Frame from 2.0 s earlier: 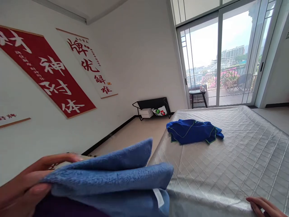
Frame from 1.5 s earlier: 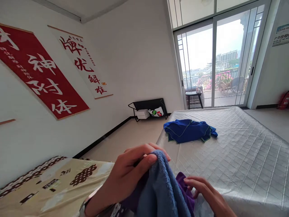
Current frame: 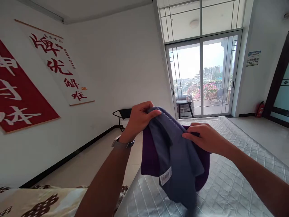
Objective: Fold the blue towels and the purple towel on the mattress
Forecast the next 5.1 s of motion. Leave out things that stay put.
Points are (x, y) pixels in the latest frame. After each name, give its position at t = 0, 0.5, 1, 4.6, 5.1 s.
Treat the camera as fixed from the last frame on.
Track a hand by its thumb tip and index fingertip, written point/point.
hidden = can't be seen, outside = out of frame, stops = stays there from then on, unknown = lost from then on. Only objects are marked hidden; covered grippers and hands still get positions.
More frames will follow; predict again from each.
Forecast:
purple and grey-blue towel bunch: (174, 154) (182, 128) (177, 112) (178, 141) (178, 141)
left hand: (164, 108)/(150, 116) (157, 113)/(154, 114) (158, 94)/(160, 91) unknown
right hand: (181, 133)/(188, 142) (187, 95)/(189, 103) (184, 89)/(185, 92) unknown

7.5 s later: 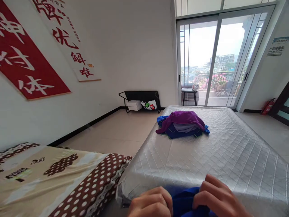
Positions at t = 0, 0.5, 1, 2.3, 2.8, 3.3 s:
royal blue towel with white tag: (185, 202) (200, 201) (193, 203) (183, 171) (197, 182) (199, 155)
right hand: outside/(193, 210) (206, 209)/(202, 208) (205, 201)/(200, 202) (229, 160)/(236, 175) unknown

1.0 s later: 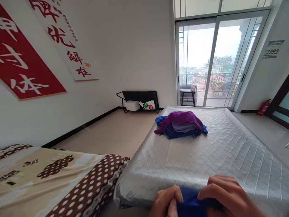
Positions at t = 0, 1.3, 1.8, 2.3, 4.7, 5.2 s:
royal blue towel with white tag: (192, 202) (181, 171) (195, 182) (197, 155) (181, 119) (181, 119)
right hand: (203, 198)/(198, 200) (226, 158)/(233, 172) unknown

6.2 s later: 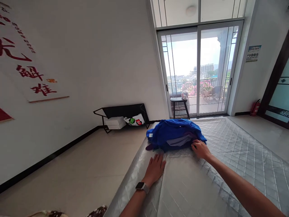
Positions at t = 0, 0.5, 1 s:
royal blue towel with white tag: (175, 131) (173, 130) (194, 156)
left hand: (164, 161)/(163, 155) (163, 169)/(163, 162) (162, 167)/(163, 161)
right hand: (192, 145)/(189, 144) (189, 123)/(186, 119) (208, 85)/(207, 65)

